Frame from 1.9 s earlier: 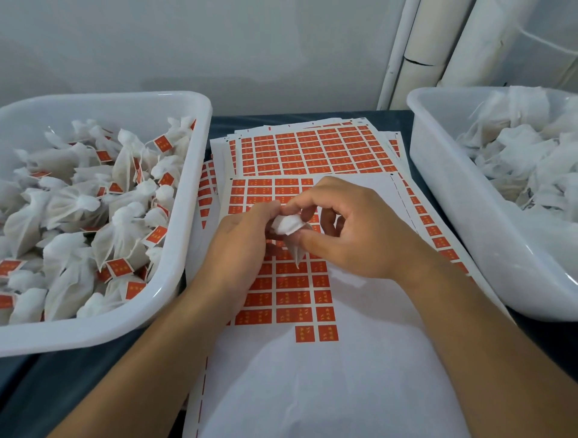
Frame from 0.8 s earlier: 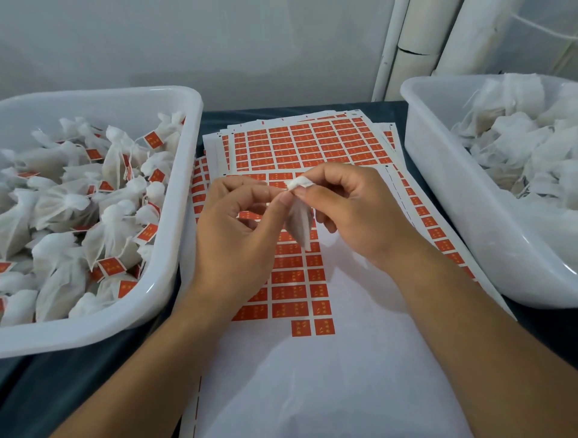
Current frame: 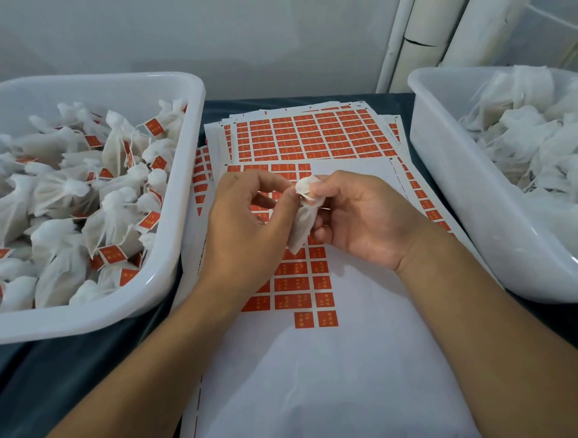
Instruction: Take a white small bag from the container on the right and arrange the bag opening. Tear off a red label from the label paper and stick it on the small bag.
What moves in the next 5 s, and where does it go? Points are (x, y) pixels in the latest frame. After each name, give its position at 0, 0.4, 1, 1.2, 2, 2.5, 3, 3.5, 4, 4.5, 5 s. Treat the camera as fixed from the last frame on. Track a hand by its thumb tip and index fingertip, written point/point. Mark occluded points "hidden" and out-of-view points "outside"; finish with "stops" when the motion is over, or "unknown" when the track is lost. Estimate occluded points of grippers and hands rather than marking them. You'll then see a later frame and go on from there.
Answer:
small white drawstring bag: (303, 213) (302, 207) (296, 206) (297, 204) (299, 208) (294, 206) (287, 219) (295, 221) (310, 221) (314, 220) (303, 235)
left hand: (297, 183)/(289, 185) (284, 193)/(297, 190) (284, 177)/(289, 190) (285, 178)/(290, 198) (286, 175)/(288, 194) (266, 185)/(280, 199) (256, 181)/(274, 192) (231, 163)/(241, 170) (278, 195)/(272, 182) (253, 322)/(235, 272) (220, 359)/(202, 303)
right hand: (305, 186)/(288, 190) (303, 178)/(290, 181) (296, 176)/(288, 195) (297, 172)/(290, 192) (297, 171)/(287, 194) (297, 169)/(289, 195) (267, 217)/(275, 173) (277, 211)/(281, 189) (290, 211)/(309, 197) (291, 229)/(301, 204) (292, 250)/(291, 219)

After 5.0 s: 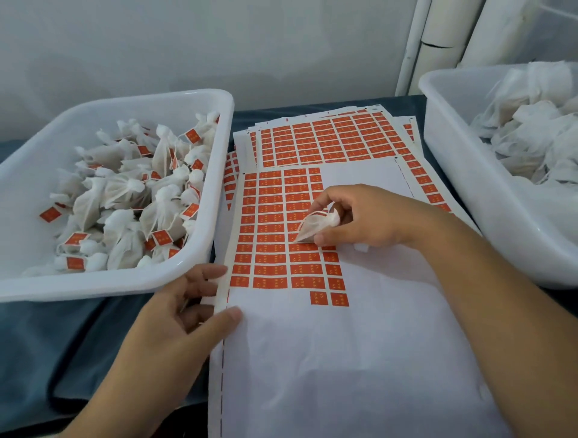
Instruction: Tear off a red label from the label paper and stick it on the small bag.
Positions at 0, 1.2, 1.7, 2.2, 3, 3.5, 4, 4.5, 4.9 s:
small white drawstring bag: (317, 224) (306, 237) (306, 237) (306, 237) (306, 237) (306, 237) (306, 237) (306, 237) (328, 228)
red label: (329, 298) (326, 289) (326, 288) (332, 288) (329, 292) (339, 284) (367, 254) (369, 230) (380, 208)
left hand: (245, 320)/(231, 276) (257, 281)/(297, 286) (249, 296)/(296, 307) (249, 290)/(295, 296) (257, 305)/(290, 301) (252, 313)/(280, 304) (237, 339)/(222, 282) (323, 263)/(322, 224) (335, 222)/(328, 217)
right hand: (307, 237)/(307, 212) (321, 299)/(321, 297) (320, 297)/(322, 300) (327, 290)/(329, 290) (326, 290)/(335, 303) (343, 272)/(343, 286) (386, 241)/(370, 253) (400, 211)/(372, 222) (383, 209)/(387, 204)

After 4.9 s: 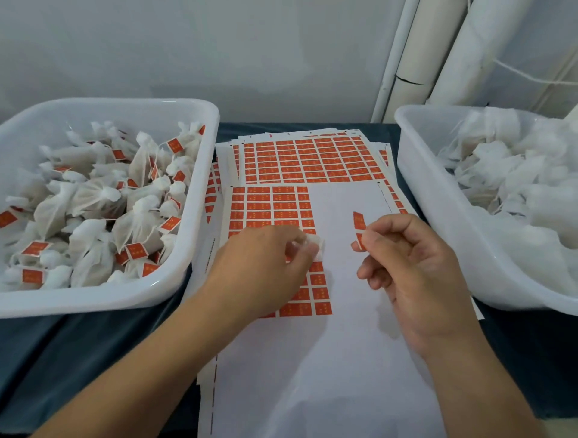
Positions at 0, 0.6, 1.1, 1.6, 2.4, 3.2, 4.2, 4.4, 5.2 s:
small white drawstring bag: (309, 247) (297, 224) (308, 246) (309, 248) (302, 248) (303, 239) (284, 222) (282, 222) (283, 253)
red label: (359, 230) (321, 175) (309, 213) (308, 215) (303, 209) (320, 195) (318, 191) (320, 195) (307, 196)
left hand: (316, 241)/(309, 235) (297, 192)/(297, 172) (315, 231)/(319, 190) (312, 230)/(320, 192) (295, 204)/(306, 181) (334, 230)/(329, 231) (323, 193)/(315, 181) (317, 193)/(312, 180) (306, 193)/(311, 202)
right hand: (364, 233)/(368, 229) (330, 169)/(328, 171) (314, 210)/(321, 201) (306, 217)/(319, 206) (300, 208)/(302, 202) (319, 182)/(326, 176) (322, 174)/(332, 158) (322, 172)/(330, 159) (311, 187)/(305, 188)

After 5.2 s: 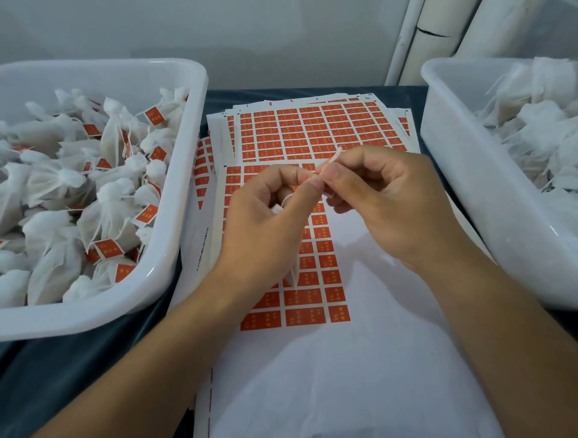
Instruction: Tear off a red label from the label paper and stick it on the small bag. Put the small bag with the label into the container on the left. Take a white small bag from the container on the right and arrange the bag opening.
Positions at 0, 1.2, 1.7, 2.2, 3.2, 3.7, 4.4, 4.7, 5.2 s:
small white drawstring bag: (289, 248) (23, 142) hidden hidden hidden hidden hidden hidden hidden
red label: (319, 175) (80, 134) hidden hidden hidden hidden hidden hidden hidden
small white drawstring bag: hidden hidden hidden outside outside outside (380, 97) (304, 179) (316, 203)
left hand: (318, 171)/(323, 183) (24, 103)/(4, 94) (42, 134)/(34, 100) (316, 207)/(320, 219) (306, 212)/(295, 227) (311, 215)/(301, 227) (316, 178)/(329, 160) (312, 178)/(318, 180) (313, 204)/(314, 213)
right hand: (324, 163)/(317, 165) (360, 143)/(335, 156) (356, 143)/(335, 163) (355, 162)/(346, 181) outside outside (394, 59)/(407, 67) (315, 154)/(317, 160) (320, 156)/(309, 165)

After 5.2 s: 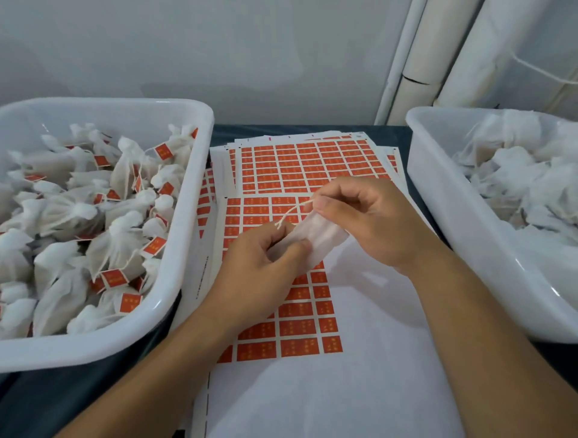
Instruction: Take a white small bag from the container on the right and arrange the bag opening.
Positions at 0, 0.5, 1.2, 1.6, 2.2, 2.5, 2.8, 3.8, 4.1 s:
small white drawstring bag: (312, 239) (306, 259) (281, 220) (264, 207) (298, 242) (315, 260) (307, 257) (287, 259) (292, 255)
left hand: (309, 238)/(310, 247) (294, 237)/(312, 255) (275, 212)/(310, 218) (262, 202)/(295, 199) (308, 243)/(310, 267) (301, 236)/(295, 281) (281, 232)/(301, 264) (270, 217)/(285, 223) (265, 203)/(288, 225)
right hand: (315, 196)/(306, 204) (347, 161)/(331, 169) (294, 219)/(281, 228) (308, 203)/(293, 215) (284, 231)/(276, 232) (296, 216)/(281, 206) (295, 221)/(293, 212) (277, 237)/(269, 223) (281, 231)/(277, 224)

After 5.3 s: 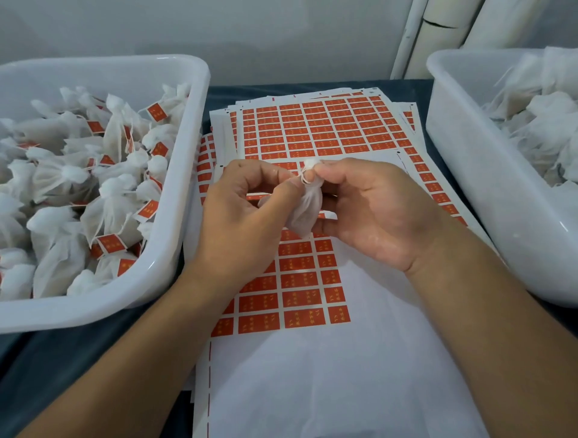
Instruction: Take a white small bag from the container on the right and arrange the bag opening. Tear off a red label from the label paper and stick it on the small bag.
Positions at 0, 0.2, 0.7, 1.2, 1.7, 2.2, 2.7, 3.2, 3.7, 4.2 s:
small white drawstring bag: (305, 202) (306, 201) (308, 198) (303, 194) (285, 207) (286, 210) (294, 212) (309, 216) (323, 234) (308, 233)
left hand: (300, 170)/(300, 184) (304, 169)/(300, 177) (298, 168)/(306, 173) (286, 161)/(294, 171) (256, 164)/(279, 167) (254, 156)/(269, 167) (238, 144)/(250, 154) (254, 308)/(247, 270) (204, 414)/(192, 430) (221, 388)/(220, 366)
right hand: (313, 166)/(289, 170) (313, 165)/(286, 174) (313, 166)/(290, 173) (308, 158)/(288, 164) (276, 175)/(284, 157) (275, 201)/(278, 158) (279, 201)/(280, 172) (293, 192)/(302, 189) (314, 246)/(325, 223) (310, 250)/(313, 223)

